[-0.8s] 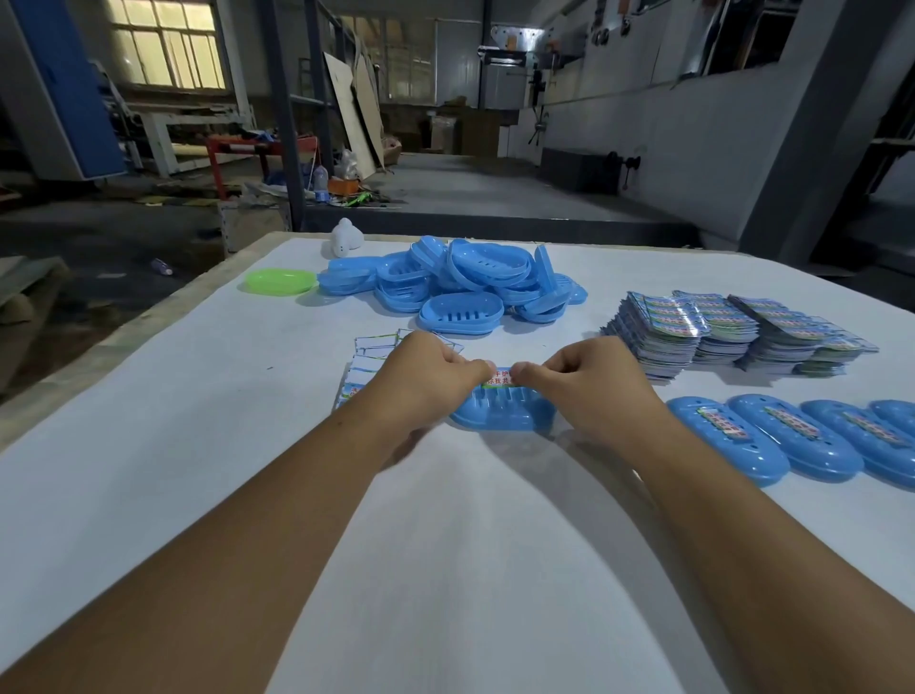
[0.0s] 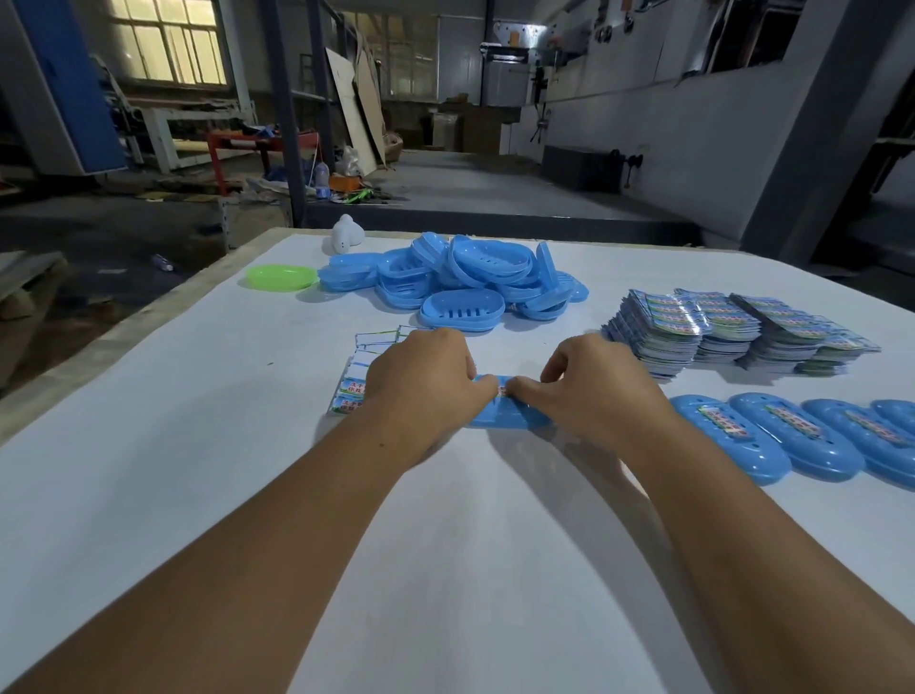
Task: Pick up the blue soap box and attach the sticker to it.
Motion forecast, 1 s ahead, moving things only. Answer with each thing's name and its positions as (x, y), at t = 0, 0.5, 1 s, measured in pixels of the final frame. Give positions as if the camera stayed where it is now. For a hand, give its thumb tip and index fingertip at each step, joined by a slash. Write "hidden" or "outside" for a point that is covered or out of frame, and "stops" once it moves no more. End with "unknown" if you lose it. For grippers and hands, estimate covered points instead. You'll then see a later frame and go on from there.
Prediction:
blue oval soap box: (505, 403) (539, 413) (717, 449)
left hand: (493, 371)/(460, 381) (464, 333)/(449, 350) (467, 344)/(446, 361)
right hand: (508, 380)/(548, 391) (510, 402)/(510, 358) (670, 409)/(656, 390)

